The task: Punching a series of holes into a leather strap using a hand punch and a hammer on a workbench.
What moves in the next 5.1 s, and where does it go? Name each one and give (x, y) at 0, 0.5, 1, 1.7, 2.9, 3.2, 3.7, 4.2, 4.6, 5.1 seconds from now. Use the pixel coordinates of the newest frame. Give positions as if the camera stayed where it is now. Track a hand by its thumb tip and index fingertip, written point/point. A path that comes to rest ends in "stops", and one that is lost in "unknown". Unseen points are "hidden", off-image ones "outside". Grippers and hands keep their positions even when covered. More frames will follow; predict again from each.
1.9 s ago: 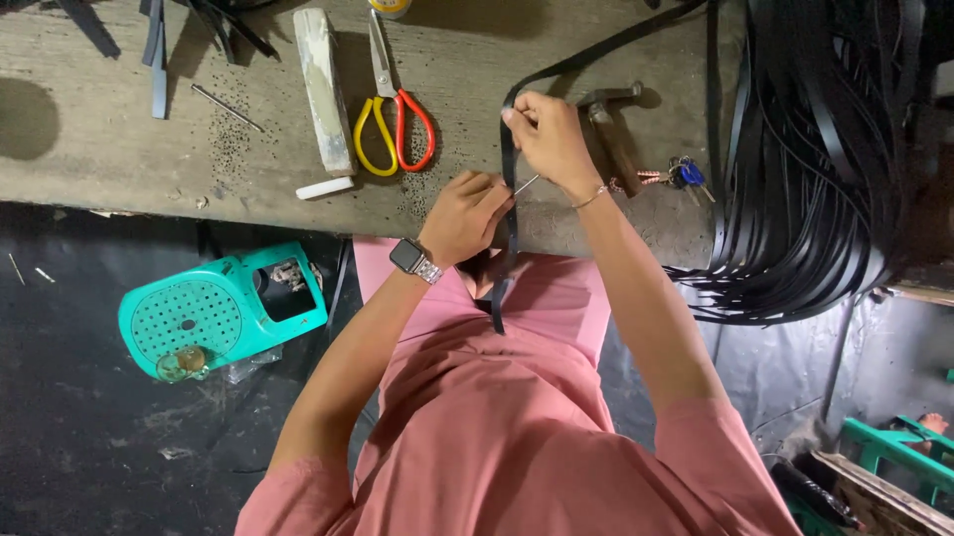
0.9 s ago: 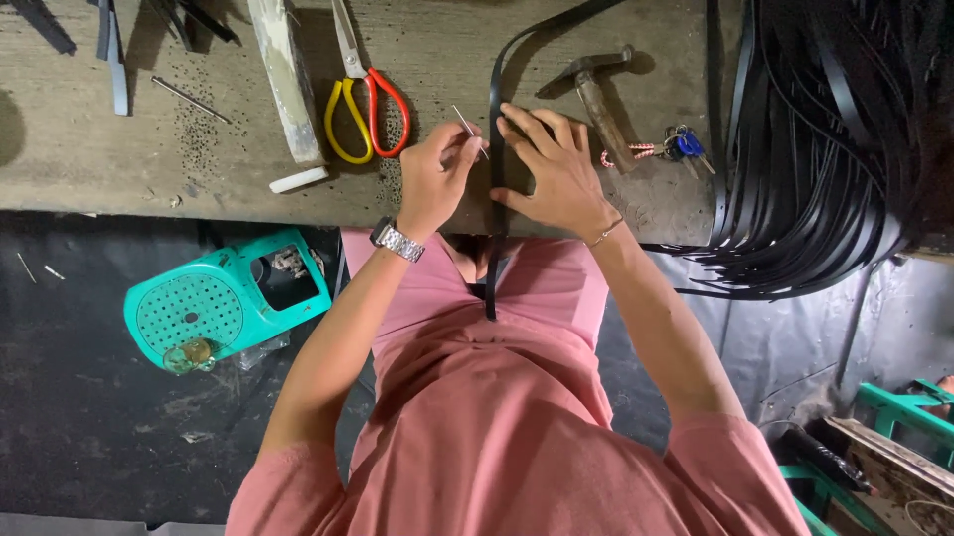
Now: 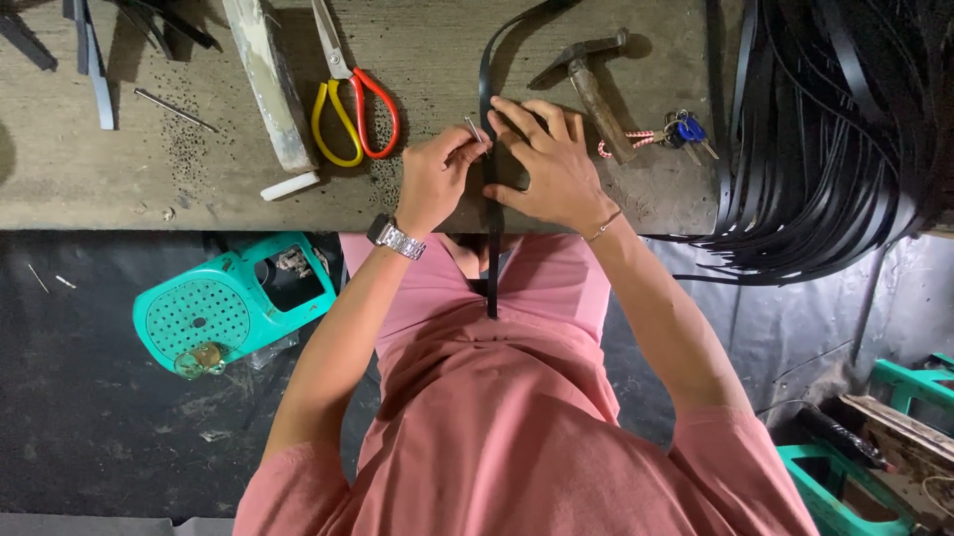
metal hole punch: (475, 132) (491, 151) (490, 148) (491, 152) (467, 109) (468, 109) (484, 121) stops
wooden-handled hammer: (593, 95) (593, 95) (582, 110) (568, 143) (604, 98) (604, 98) (604, 98) (581, 106) (587, 143) (597, 92)
left hand: (484, 142)/(483, 144) (486, 153)/(490, 153) (481, 150)/(493, 155) (481, 151)/(489, 160) (469, 111)/(476, 118) (473, 111)/(481, 121) (475, 127)/(487, 135) stops
right hand: (480, 190)/(492, 118) (542, 136)/(550, 98) (566, 140)/(588, 149) (559, 171)/(578, 157) (485, 175)/(499, 134) (481, 176)/(492, 125) (509, 156)/(523, 111) (570, 143)/(585, 133) (555, 170)/(573, 158) (589, 117)/(606, 88)

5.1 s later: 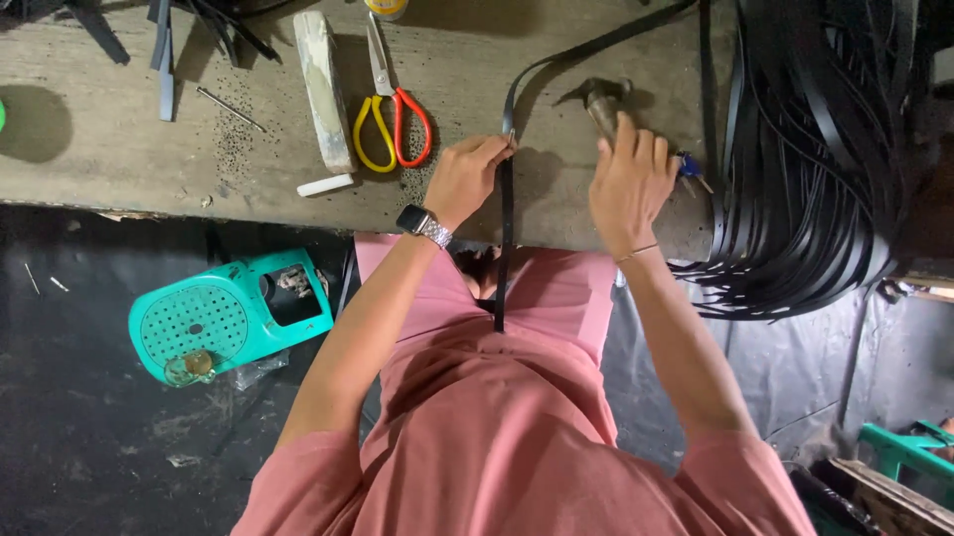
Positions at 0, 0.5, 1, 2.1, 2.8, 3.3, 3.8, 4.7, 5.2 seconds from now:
metal hole punch: (511, 141) (420, 99) (457, 144) (459, 154) stops
black leather strap: (508, 122) (505, 132) (538, 135) (610, 131) (577, 190) outside outside hidden hidden
left hand: (498, 147)/(508, 150) (432, 106)/(445, 113) (457, 155)/(459, 150) (585, 162)/(579, 158) (453, 176)/(421, 181) outside/(101, 0) outside (589, 199)/(589, 201) (588, 197)/(587, 199)
right hand: (600, 143)/(616, 118) (503, 181)/(516, 147) (531, 161)/(537, 134) (561, 225)/(556, 210) (709, 187)/(720, 229) outside/(839, 48) outside (712, 244)/(738, 232) (746, 243)/(756, 240)

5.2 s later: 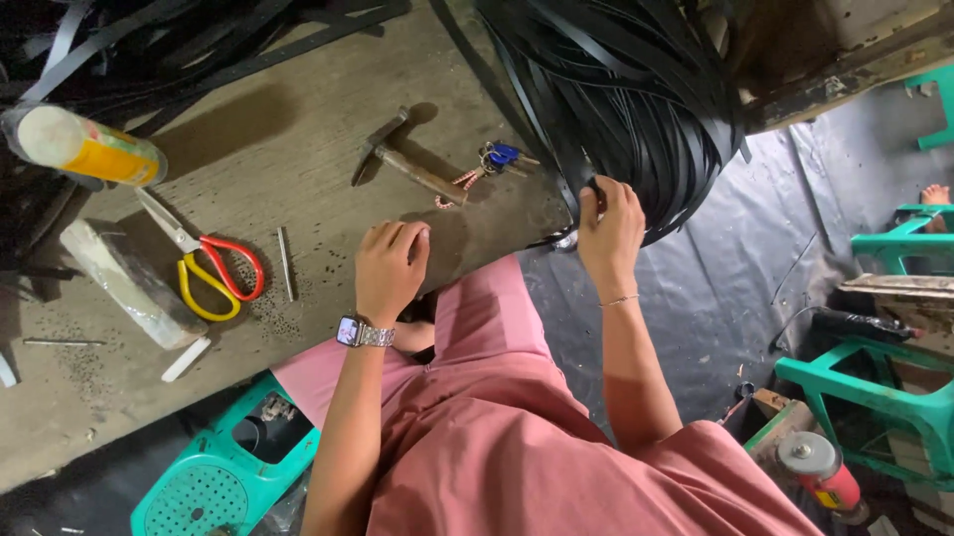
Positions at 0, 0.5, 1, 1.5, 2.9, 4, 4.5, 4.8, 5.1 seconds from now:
black leather strap: (587, 171) (568, 189) (428, 167) (317, 191) (241, 225) (314, 217) stops
left hand: (424, 231)/(426, 232) (420, 232)/(424, 232) (429, 296)/(436, 288) (393, 310)/(397, 305) (262, 297)/(267, 281) (362, 296)/(347, 279) (381, 299)/(358, 295) (292, 273)/(278, 270) (299, 267)/(288, 265)
right hand: (589, 190)/(597, 182) (574, 194)/(555, 190) (424, 184)/(407, 172) (257, 128)/(246, 139) (331, 295)/(309, 240) (416, 353)/(428, 353) (359, 288)/(322, 251) (364, 316)/(322, 250) (354, 294)/(332, 245)

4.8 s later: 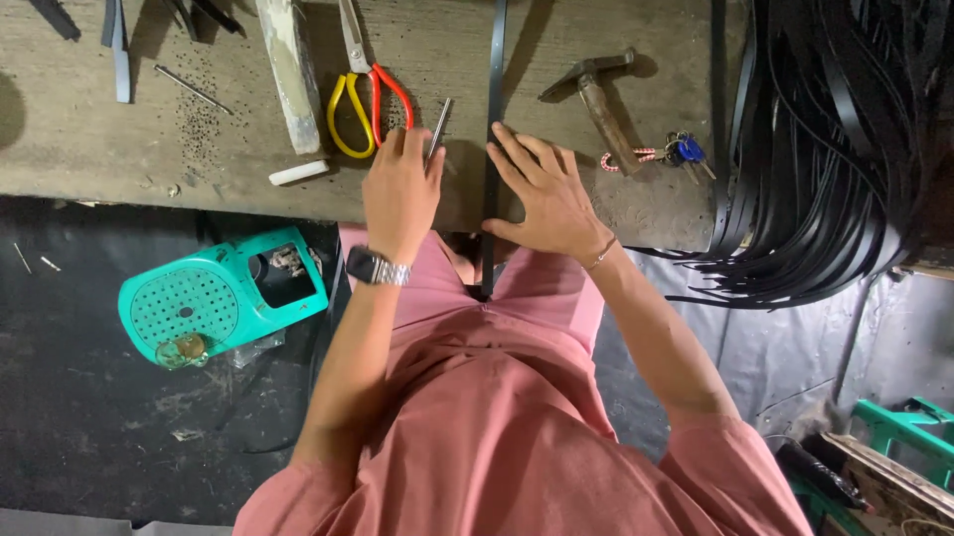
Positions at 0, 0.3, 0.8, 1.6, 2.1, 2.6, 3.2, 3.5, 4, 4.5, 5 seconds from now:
metal hole punch: (438, 131) (442, 126) (464, 142) (480, 134) (484, 138) (496, 153) (497, 159) (497, 161) (502, 160) (493, 148) (481, 143)
wooden-handled hammer: (604, 115) (604, 115) (604, 115) (604, 115) (604, 115) (604, 115) (571, 171) (587, 190) (612, 118) stops
left hand: (439, 151)/(428, 141) (440, 148)/(432, 140) (464, 150)/(465, 142) (474, 136)/(480, 134) (479, 139)/(484, 140) (489, 161)/(499, 159) (493, 161)/(499, 168) (495, 160)/(499, 168) (496, 165)/(502, 161) (492, 155)/(500, 150) (484, 147)/(483, 147)
right hand: (480, 228)/(487, 145) (487, 203)/(495, 146) (480, 215)/(497, 139) (475, 206)/(499, 139) (476, 206)/(496, 132) (558, 148)/(561, 112) (559, 200)/(580, 194) (575, 217)/(587, 194) (602, 131)/(628, 116) (488, 191)/(499, 147) (481, 209)/(500, 154)

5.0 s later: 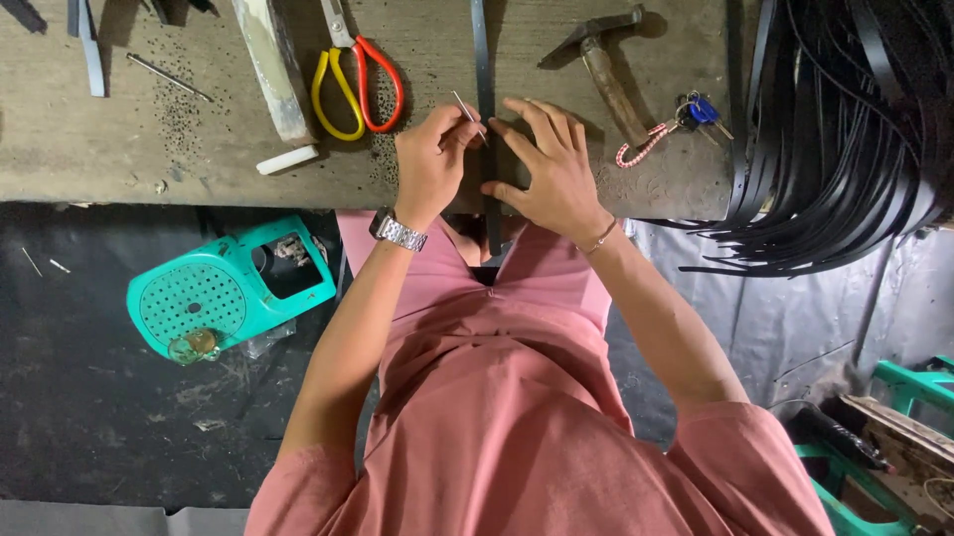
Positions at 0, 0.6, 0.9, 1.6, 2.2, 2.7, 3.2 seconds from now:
metal hole punch: (470, 116) (472, 119) (473, 119) (487, 132) (492, 130) (488, 130) (475, 117)
wooden-handled hammer: (608, 80) (608, 80) (608, 80) (606, 70) (573, 134) (620, 80) (619, 82)
left hand: (475, 120)/(475, 121) (475, 121)/(480, 123) (477, 121)/(482, 123) (477, 140)/(491, 139) (483, 133)/(491, 136) (484, 136)/(489, 143) (478, 130)/(487, 133)
right hand: (476, 188)/(494, 127) (474, 190)/(494, 127) (476, 190)/(495, 127) (609, 99)/(628, 74) (563, 172)/(586, 157) (612, 95)/(636, 69) (486, 166)/(492, 127)

